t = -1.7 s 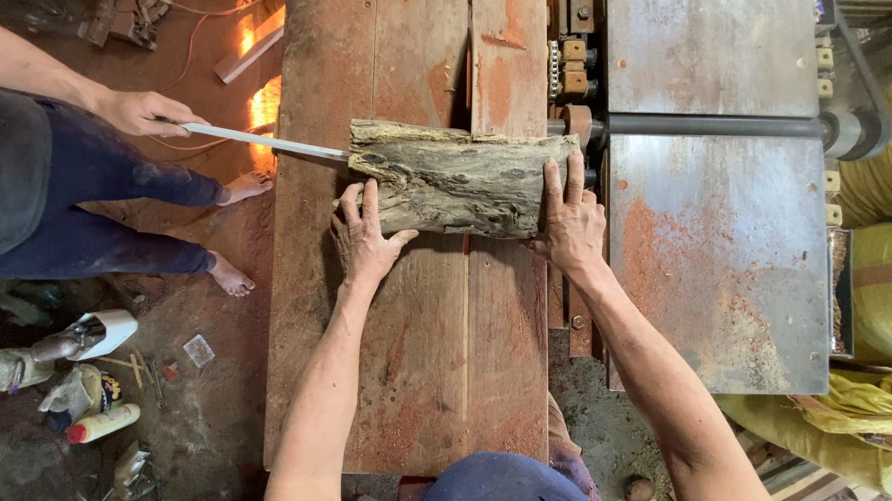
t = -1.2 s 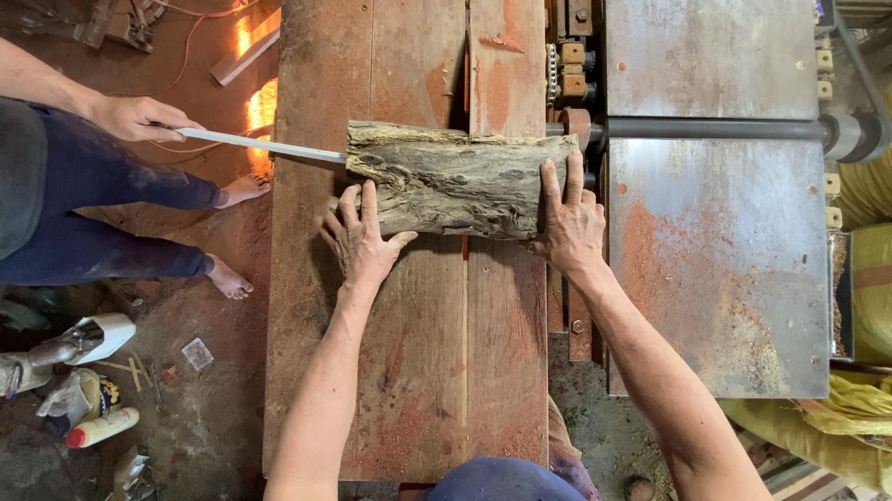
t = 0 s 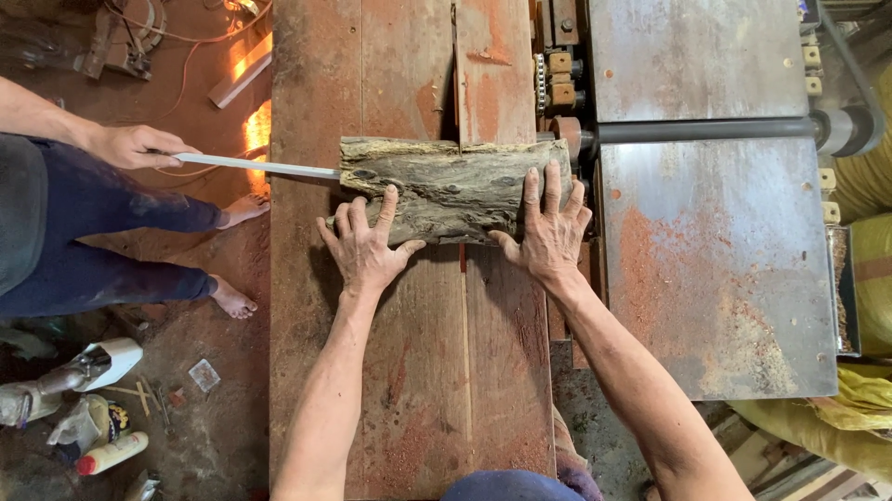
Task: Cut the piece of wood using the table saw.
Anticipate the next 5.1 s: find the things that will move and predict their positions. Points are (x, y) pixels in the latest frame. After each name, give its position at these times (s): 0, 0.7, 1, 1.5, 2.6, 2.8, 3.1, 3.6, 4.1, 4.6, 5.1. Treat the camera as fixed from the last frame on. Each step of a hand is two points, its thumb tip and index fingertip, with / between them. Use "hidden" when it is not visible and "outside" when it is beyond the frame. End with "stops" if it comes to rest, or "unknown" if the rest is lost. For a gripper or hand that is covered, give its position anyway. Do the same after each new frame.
weathered gray log: (454, 192) (454, 186) (455, 183) (454, 179) (452, 173) (450, 171) (450, 169) (450, 163) (450, 157) stops
left hand: (426, 246)/(395, 191) (424, 239)/(393, 181) (425, 236)/(394, 180) (425, 234)/(395, 176) (423, 230)/(396, 171) (424, 229)/(397, 170) (428, 227)/(396, 169) (427, 222)/(395, 162) (428, 216)/(397, 156) (424, 214)/(396, 153) (424, 210)/(396, 149)
right hand: (495, 238)/(533, 171) (493, 230)/(530, 163) (494, 227)/(530, 161) (494, 226)/(529, 157) (495, 223)/(530, 154) (493, 220)/(530, 151) (493, 218)/(528, 147) (493, 212)/(527, 142) (492, 209)/(526, 137) (492, 206)/(526, 132) (492, 202)/(526, 129)

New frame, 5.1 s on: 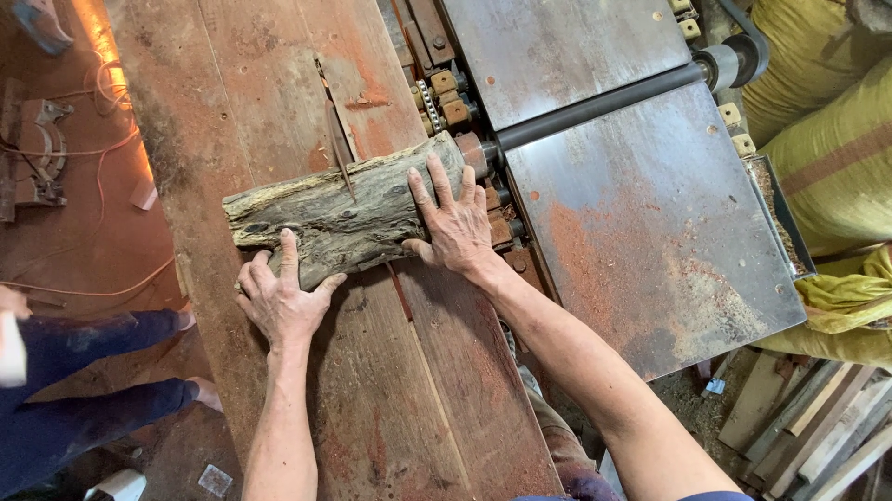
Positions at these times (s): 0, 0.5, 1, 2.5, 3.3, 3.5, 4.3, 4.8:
weathered gray log: (346, 214) (341, 204) (406, 185) (408, 191) (503, 466) (503, 464) (494, 478) (498, 476)
short gray log piece with red cut end: hidden hidden (304, 255) (326, 384) outside outside outside outside
left hand: (342, 278)/(288, 232) (338, 269)/(284, 221) (323, 315)/(286, 265) (348, 444)/(302, 402) outside outside outside outside
right hand: (408, 248)/(411, 171) (404, 235)/(406, 159) (432, 239)/(416, 174) (399, 132)/(406, 140) (500, 429)/(495, 401) (502, 425)/(501, 403) (512, 476)/(517, 408) (529, 460)/(534, 418)

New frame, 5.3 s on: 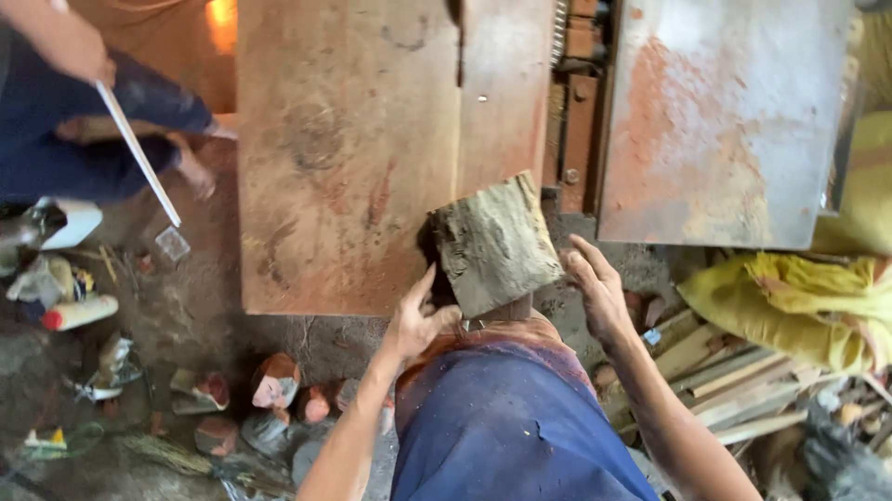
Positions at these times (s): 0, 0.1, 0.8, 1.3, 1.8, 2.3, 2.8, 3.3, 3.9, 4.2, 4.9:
weathered gray log: (495, 245) (491, 242) (516, 160) (522, 91) (520, 38) (519, 27) (518, 24) (518, 16) (518, 5) (518, 2) outside
left hand: (464, 318)/(436, 269) (475, 338)/(444, 289) (514, 236)/(502, 242) (549, 168)/(537, 175) (549, 102)/(536, 114) (548, 81)/(526, 109) (543, 77)/(522, 106) (540, 73)/(524, 105) (536, 56)/(517, 90) (535, 55)/(517, 86) (537, 39)/(515, 77)
right hand: (565, 261)/(566, 236) (552, 266)/(557, 234) (580, 183)/(633, 146) (523, 157)/(576, 57) (519, 79)/outside (515, 52)/outside (517, 46)/outside (516, 35)/outside (518, 26)/outside (517, 18)/outside (520, 3)/outside

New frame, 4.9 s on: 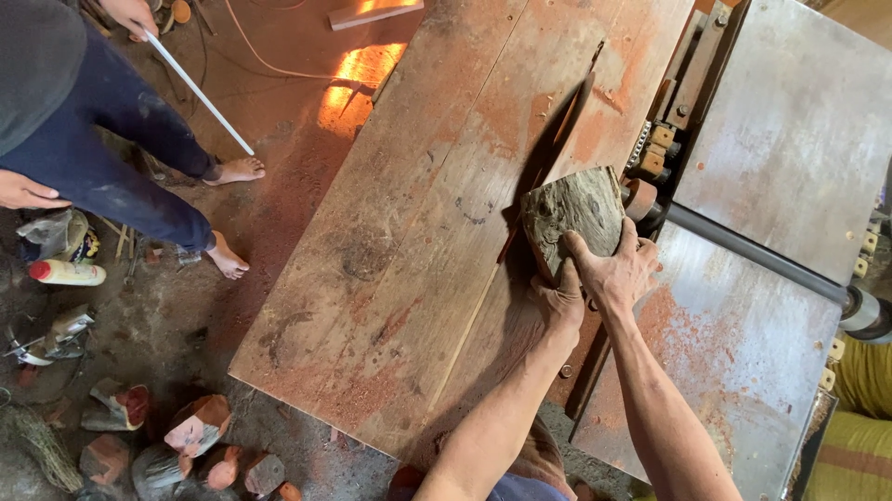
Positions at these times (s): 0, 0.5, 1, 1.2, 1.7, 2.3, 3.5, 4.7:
weathered gray log: (573, 221) (575, 218) (582, 208) (586, 200) (509, 387) (528, 358) (517, 368) (419, 322)
left hand: (574, 262)/(547, 273) (573, 259)/(550, 272) (576, 246)/(546, 262) (572, 240)/(559, 256) (458, 396)/(433, 372) (510, 414)/(472, 380) (474, 409)/(446, 375) (341, 234)/(360, 222)
right hand: (570, 237)/(624, 224) (570, 231)/(626, 219) (575, 218)/(631, 211) (578, 217)/(633, 205) (554, 394)/(595, 348) (557, 380)/(575, 358) (542, 419)/(595, 377) (407, 384)/(405, 382)

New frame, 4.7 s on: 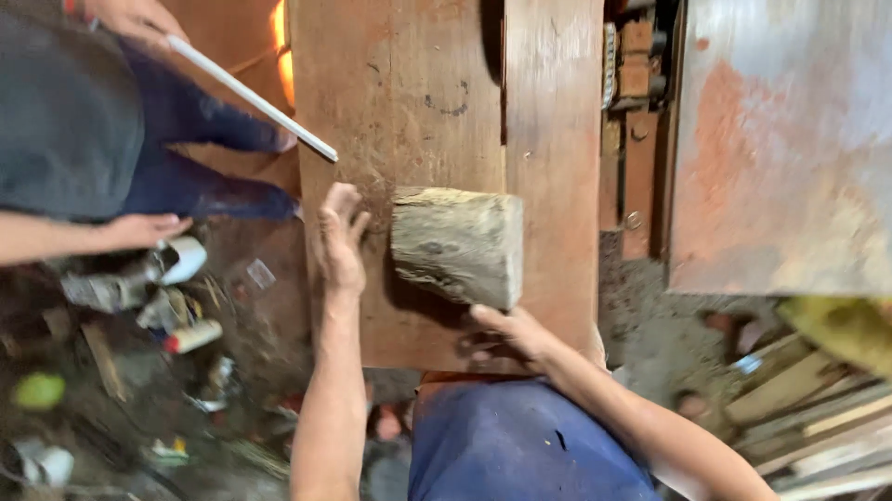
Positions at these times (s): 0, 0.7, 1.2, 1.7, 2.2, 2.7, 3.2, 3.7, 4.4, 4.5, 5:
weathered gray log: (456, 248) (442, 201) (446, 156) (454, 138) (453, 131) (449, 126) (448, 121) (448, 114) (447, 103) stops
left hand: (325, 206)/(343, 183) (420, 180)/(405, 149) (422, 118)/(407, 95) (426, 97)/(410, 74) (425, 87)/(410, 66) (408, 70)/(389, 42) (401, 62)/(385, 50) (400, 55)/(388, 42) (399, 48)/(390, 35) (397, 48)/(389, 35) (395, 40)/(387, 27)
right hand: (470, 311)/(473, 308) (434, 227)/(447, 230) (433, 173)/(438, 190) (443, 150)/(449, 175) (445, 149)/(449, 177) (445, 129)/(447, 165) (444, 127)/(449, 157) (442, 120)/(446, 147) (438, 107)/(445, 142) (437, 104)/(445, 144) (436, 96)/(444, 139)

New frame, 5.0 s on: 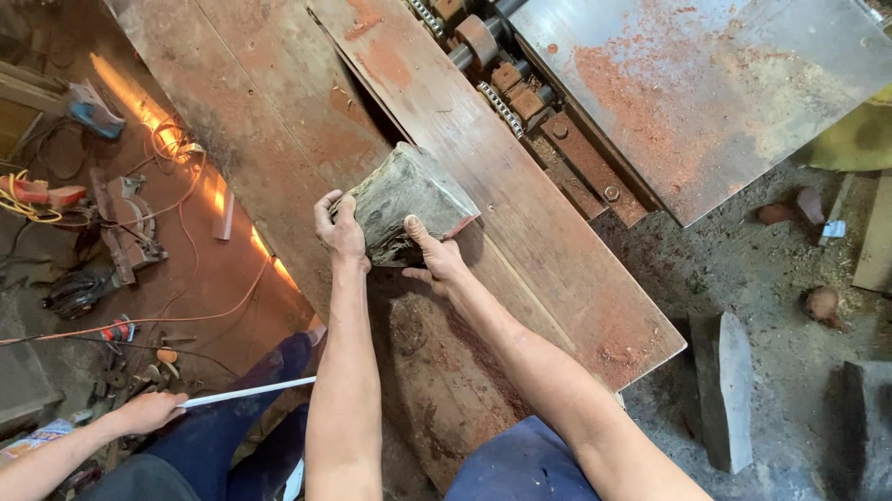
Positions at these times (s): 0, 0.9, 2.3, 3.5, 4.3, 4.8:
weathered gray log: (407, 206) (404, 199) (396, 189) (388, 181) (384, 175) (380, 171)
left hand: (350, 193)/(339, 189) (344, 189)/(334, 186) (335, 178)/(327, 174) (329, 171)/(320, 168) (326, 165)/(318, 161) (324, 163)/(317, 159)
right hand: (399, 210)/(427, 233) (396, 201)/(421, 225) (389, 190)/(412, 211) (379, 180)/(405, 205) (374, 170)/(404, 202) (370, 164)/(402, 198)

